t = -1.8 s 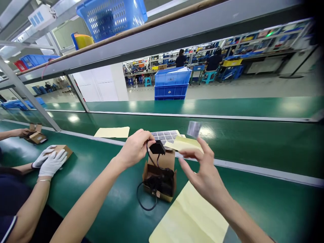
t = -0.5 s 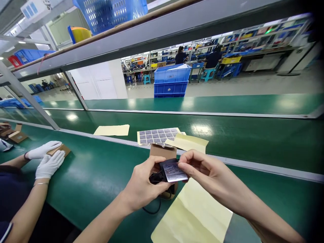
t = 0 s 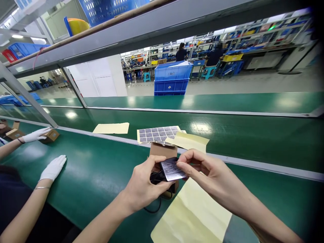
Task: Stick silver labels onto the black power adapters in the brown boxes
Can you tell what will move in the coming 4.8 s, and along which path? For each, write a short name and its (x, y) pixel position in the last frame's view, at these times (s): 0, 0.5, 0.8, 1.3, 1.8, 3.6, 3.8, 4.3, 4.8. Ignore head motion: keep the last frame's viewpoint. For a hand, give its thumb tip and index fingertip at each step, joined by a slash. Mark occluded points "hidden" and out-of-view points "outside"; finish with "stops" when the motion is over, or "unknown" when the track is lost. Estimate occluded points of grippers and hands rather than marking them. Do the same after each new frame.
black power adapter: (166, 171) (167, 173) (165, 169) (97, 150) hidden hidden hidden hidden hidden
silver label: (173, 169) (171, 172) (167, 168) (97, 149) hidden hidden hidden hidden hidden
yellow backing sheet: (193, 216) (193, 216) (193, 216) (193, 216) (205, 220) (119, 129) stops
brown cardboard box: hidden hidden hidden hidden outside (216, 181) (217, 180) (221, 181) (233, 178)
black power adapter: hidden hidden hidden hidden hidden (212, 182) (212, 182) (218, 173) (234, 180)
silver label: hidden hidden hidden (217, 195) (232, 209) hidden (252, 168) (242, 160) (246, 135)
right hand: (177, 163)/(180, 169) (172, 163)/(165, 162) (199, 163)/(184, 156) unknown

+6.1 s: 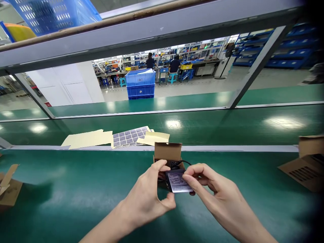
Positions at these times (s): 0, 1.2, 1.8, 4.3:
black power adapter: (175, 180) (178, 180) (178, 180) (52, 166)
brown cardboard box: (305, 169) (305, 169) (305, 169) (298, 162)
left hand: (170, 194)/(168, 162) (167, 190)/(169, 169) (161, 184)/(171, 165) (135, 221)/(132, 222)
right hand: (185, 175)/(186, 181) (178, 169)/(171, 170) (189, 169)/(175, 167) (274, 150)/(273, 147)

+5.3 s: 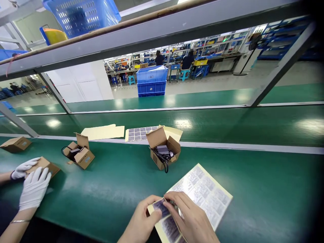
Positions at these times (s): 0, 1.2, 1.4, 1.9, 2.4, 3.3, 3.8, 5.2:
sheet of silver labels: (192, 202) (173, 198) (173, 198) (173, 198) (173, 198) (173, 198) (173, 198) (169, 213)
black power adapter: (162, 150) (162, 150) (168, 152) (169, 130) (170, 143) (172, 157) (175, 157) hidden
silver label: (161, 207) (194, 151) (199, 143) (189, 115) (170, 117) (174, 156) (176, 156) hidden
brown cardboard box: hidden hidden hidden hidden (249, 161) (249, 161) (249, 161) (173, 148)
left hand: (165, 211)/(168, 208) (158, 175)/(154, 176) (171, 151)/(170, 148) (169, 136)/(167, 123) (170, 151)/(166, 134) (169, 165)/(167, 149) (173, 162)/(171, 147) (143, 202)/(145, 176)

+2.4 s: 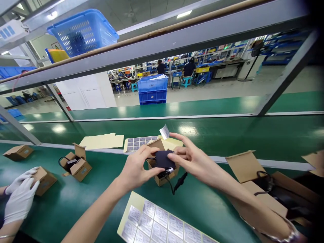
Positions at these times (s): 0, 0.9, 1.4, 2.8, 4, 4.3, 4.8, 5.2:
sheet of silver labels: (162, 225) (162, 225) (162, 225) (168, 240) (189, 233) (188, 233) outside (179, 239)
black power adapter: (165, 160) (167, 176) (170, 176) hidden (60, 206) stops
silver label: (165, 132) (167, 176) (171, 175) hidden hidden hidden hidden hidden
brown cardboard box: (258, 186) (258, 186) (258, 186) (170, 164) (167, 171) stops
silver label: hidden hidden hidden hidden outside outside outside (181, 187)
left hand: (164, 170)/(161, 150) (164, 185)/(161, 166) (167, 182)/(165, 165) (139, 225)/(142, 193) (173, 225)/(162, 233) (174, 232)/(164, 241) (167, 220)/(159, 226) (150, 180)/(152, 178)
right hand: (172, 151)/(170, 134) (171, 168)/(174, 175) (171, 164)/(170, 177) (163, 171)/(165, 170) outside/(170, 239) outside outside (183, 165)/(190, 147)

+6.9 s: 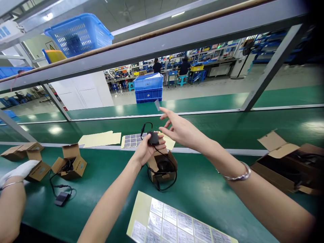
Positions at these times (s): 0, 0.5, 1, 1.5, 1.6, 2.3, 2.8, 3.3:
brown cardboard box: (163, 166) (163, 166) (163, 166) (163, 166) (163, 166) (163, 166) (163, 166) (107, 157)
black power adapter: (153, 139) (154, 152) (139, 146) (152, 169) (152, 169) (153, 171) (169, 164) (104, 161)
silver label: (157, 105) (152, 121) (177, 135) (154, 168) (154, 169) (155, 172) (170, 165) (104, 161)
left hand: (154, 134)/(161, 136) (161, 159)/(157, 144) (145, 156)/(138, 140) (163, 186)/(153, 161) (163, 186)/(153, 161) (162, 184)/(152, 163) (171, 174)/(166, 156) (101, 161)/(106, 155)
right hand: (161, 129)/(158, 110) (158, 158)/(154, 128) (191, 132)/(192, 132) (160, 159)/(165, 168) (160, 160)/(165, 168) (157, 160)/(156, 168) (177, 159)/(168, 157) (163, 164)/(162, 154)

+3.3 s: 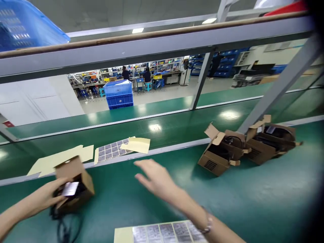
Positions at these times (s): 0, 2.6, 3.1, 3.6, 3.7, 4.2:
sheet of silver labels: (162, 234) (169, 222) (173, 216) stops
brown cardboard box: (75, 182) (15, 202) stops
black power adapter: (70, 190) (3, 210) stops
silver label: (70, 189) (3, 208) stops
brown cardboard box: (217, 155) (217, 155) (136, 176) (135, 177) (134, 177) (132, 180)
black power adapter: hidden (134, 180) (135, 177) (132, 178) (128, 172) (122, 178)
silver label: hidden outside (153, 148) (133, 164) (136, 163) (129, 160)
left hand: (66, 191)/(73, 181) (146, 231)/(143, 232) (135, 175)/(132, 175) (125, 175)/(125, 175) (120, 172)/(120, 172) (111, 177)/(116, 171)
right hand: (140, 175)/(138, 164) (176, 231)/(175, 237) (151, 168)/(154, 150) (142, 184)/(135, 171) (145, 181)/(140, 167) (139, 177)/(133, 163)

